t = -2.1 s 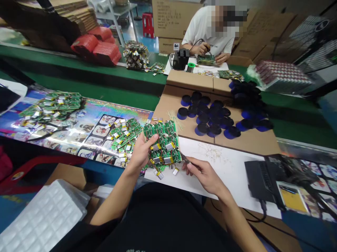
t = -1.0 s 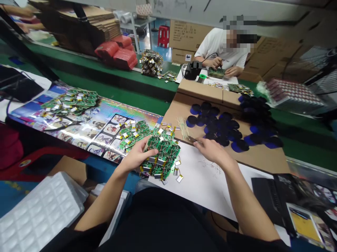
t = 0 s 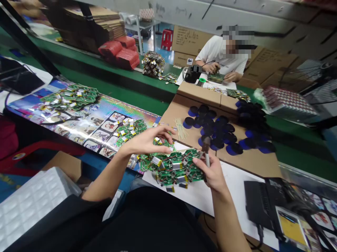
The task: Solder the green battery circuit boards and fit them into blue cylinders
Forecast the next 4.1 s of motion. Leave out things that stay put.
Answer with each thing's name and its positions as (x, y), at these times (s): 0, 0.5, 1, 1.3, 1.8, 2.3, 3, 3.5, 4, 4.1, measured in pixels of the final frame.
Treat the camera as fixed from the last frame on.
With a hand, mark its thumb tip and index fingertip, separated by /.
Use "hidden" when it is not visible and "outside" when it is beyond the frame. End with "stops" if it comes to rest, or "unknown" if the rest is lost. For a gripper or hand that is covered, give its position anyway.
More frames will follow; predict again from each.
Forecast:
cutting pliers: (206, 151) (222, 160) (196, 153) (193, 155) (190, 159) (186, 168) (183, 172) (183, 181) (193, 145) (192, 142)
green circuit board panel with batteries: (178, 167) (192, 145) (169, 151) (171, 152) (171, 156) (168, 152) (165, 151) (164, 154) (156, 148) (155, 146)
thin board edge strip: hidden hidden hidden hidden (186, 159) (182, 154) (178, 151) (181, 155) (182, 135) hidden
left hand: (170, 153)/(175, 137) (177, 149)/(175, 138) (164, 138)/(163, 136) (164, 138)/(163, 137) (165, 140)/(165, 137) (162, 138)/(160, 136) (159, 136)/(157, 134) (159, 136)/(158, 135) (157, 134)/(153, 136) (160, 134)/(158, 132)
right hand: (192, 159)/(194, 155) (210, 153)/(209, 151) (194, 157)/(190, 156) (191, 158)/(186, 157) (189, 160)/(184, 168) (185, 168)/(181, 174) (181, 175)/(175, 178) (186, 181)/(175, 188) (189, 146)/(189, 152) (191, 143)/(191, 148)

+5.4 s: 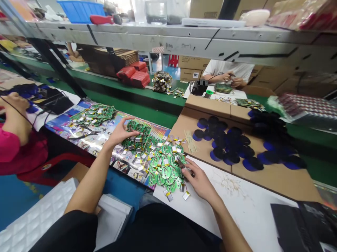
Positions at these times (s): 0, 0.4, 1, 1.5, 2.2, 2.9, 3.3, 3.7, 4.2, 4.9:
cutting pliers: (184, 167) (195, 163) (196, 164) (201, 172) (201, 181) (199, 185) (211, 186) (215, 171) (206, 177) (201, 185)
green circuit board panel with batteries: (137, 136) (144, 136) (157, 153) (178, 170) (179, 166) (176, 164) (180, 169) (183, 169) (179, 156) (174, 157)
thin board edge strip: hidden hidden hidden hidden hidden (192, 164) (192, 160) (193, 156) (193, 151) (196, 161)
left hand: (140, 133)/(135, 123) (138, 128)/(134, 127) (154, 141)/(149, 135) (178, 160)/(174, 153) (179, 156)/(174, 148) (176, 153)/(171, 146) (171, 180)/(160, 170) (178, 175)/(171, 166) (174, 145)/(168, 137) (170, 143)/(166, 141)
right hand: (182, 168)/(179, 167) (191, 164)/(188, 165) (195, 170)/(188, 164) (198, 176)/(194, 172) (200, 184)/(196, 185) (198, 189)/(191, 190) (210, 190)/(200, 185) (216, 177)/(205, 170) (203, 181)/(199, 172) (209, 191)/(192, 193)

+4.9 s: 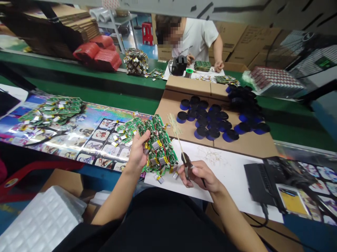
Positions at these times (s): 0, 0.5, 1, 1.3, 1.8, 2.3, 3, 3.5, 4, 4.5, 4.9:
cutting pliers: (186, 164) (189, 137) (185, 138) (213, 140) (209, 153) (191, 152) (188, 155) (188, 159) (187, 166) (185, 171) (183, 173)
green circuit board panel with batteries: (157, 143) (150, 145) (161, 153) (183, 148) (176, 140) (167, 151) (166, 154) (166, 154) (166, 152) (162, 149) (161, 148)
thin board edge strip: (180, 143) (177, 128) hidden hidden hidden hidden hidden hidden hidden hidden hidden
left hand: (150, 129)/(147, 128) (145, 137)/(139, 135) (173, 150)/(175, 139) (156, 133)/(154, 133) (163, 139)/(162, 137) (159, 138)/(160, 137) (160, 140)/(159, 145) (161, 139)/(160, 144) (159, 139)/(159, 141) (155, 135)/(155, 140) (153, 134)/(152, 140)
right hand: (193, 168)/(179, 173) (188, 137)/(190, 143) (171, 150)/(172, 144) (196, 146)/(197, 143) (198, 157)/(196, 152) (187, 156)/(183, 153) (185, 158)/(185, 166) (186, 163)/(184, 170) (186, 169)/(184, 177) (183, 176)/(178, 177) (180, 177)/(176, 176)

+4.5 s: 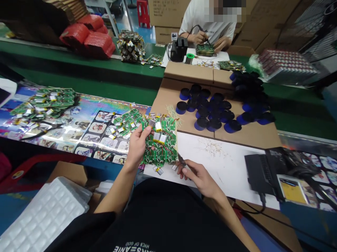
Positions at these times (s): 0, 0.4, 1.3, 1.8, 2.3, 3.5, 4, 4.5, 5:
cutting pliers: (184, 163) (182, 165) (187, 134) (193, 132) (187, 132) (199, 131) (194, 137) (194, 138) (191, 140)
green circuit board panel with batteries: (160, 141) (159, 140) (150, 137) (152, 140) stops
green circuit board panel with batteries: (128, 124) (128, 124) (128, 124) (128, 124) hidden (164, 144) (160, 134) (161, 137) (163, 140)
thin board edge strip: (176, 138) (176, 139) (177, 120) hidden hidden hidden hidden hidden hidden
left hand: (152, 126)/(152, 132) (150, 126)/(149, 132) (140, 123)/(139, 130) (135, 116)/(134, 114) unknown
right hand: (182, 168)/(177, 169) (179, 169)/(175, 167) (183, 137)/(186, 143) (190, 135)/(188, 129) (184, 133)/(183, 127) (196, 138)/(190, 132) (191, 142)/(187, 131) (188, 142)/(185, 132) (187, 145)/(182, 140)

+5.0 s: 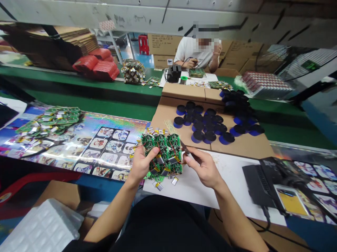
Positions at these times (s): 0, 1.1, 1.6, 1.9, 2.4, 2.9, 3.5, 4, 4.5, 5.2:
cutting pliers: (189, 153) (184, 167) (190, 163) (190, 159) (191, 148) (184, 153) (183, 157) (186, 140) (186, 138) (205, 148)
green circuit board panel with batteries: (162, 154) (159, 152) (152, 156) (143, 157) (144, 148) (144, 133) (148, 136) (150, 147) (152, 157) (173, 147)
thin board edge strip: hidden hidden hidden hidden hidden (160, 125) (165, 129) (171, 120) hidden hidden
left hand: (158, 146)/(158, 142) (155, 141)/(155, 138) (150, 164)/(151, 156) (134, 167)/(137, 156) (144, 151)/(138, 146) (131, 127)/(125, 113) (140, 128)/(138, 119) unknown
right hand: (185, 157)/(180, 153) (182, 173)/(178, 179) (187, 171)/(182, 162) (187, 164)/(182, 157) (181, 158)/(178, 148) (183, 159)/(177, 147) (180, 165)/(174, 160) (181, 144)/(180, 145) (178, 150)/(174, 140) (190, 151)/(189, 150)

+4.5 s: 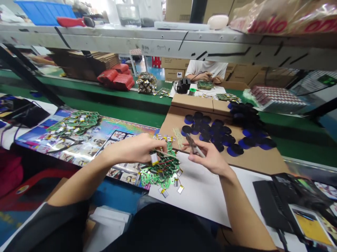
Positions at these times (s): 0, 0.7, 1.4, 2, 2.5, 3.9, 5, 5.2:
cutting pliers: (194, 146) (213, 157) (197, 163) (194, 165) (194, 168) (191, 173) (191, 166) (191, 146)
green circuit board panel with batteries: (162, 161) (181, 153) (173, 159) (169, 161) (170, 163) (169, 161) (159, 155) (151, 161)
thin board edge strip: hidden hidden hidden hidden (187, 164) (185, 159) (185, 143) (180, 133)
left hand: (153, 155)/(165, 157) (155, 147)/(166, 137) (170, 147)/(170, 144) (166, 147)/(165, 147) (167, 150)/(167, 151) (166, 147)/(164, 149) (152, 143)/(150, 146) (145, 147)/(146, 148)
right hand: (186, 156)/(183, 147) (198, 159)/(197, 158) (194, 165)/(189, 164) (189, 169)/(197, 172) (192, 170)/(189, 176) (190, 175)/(193, 188) (189, 166)/(192, 178) (190, 148)/(195, 155)

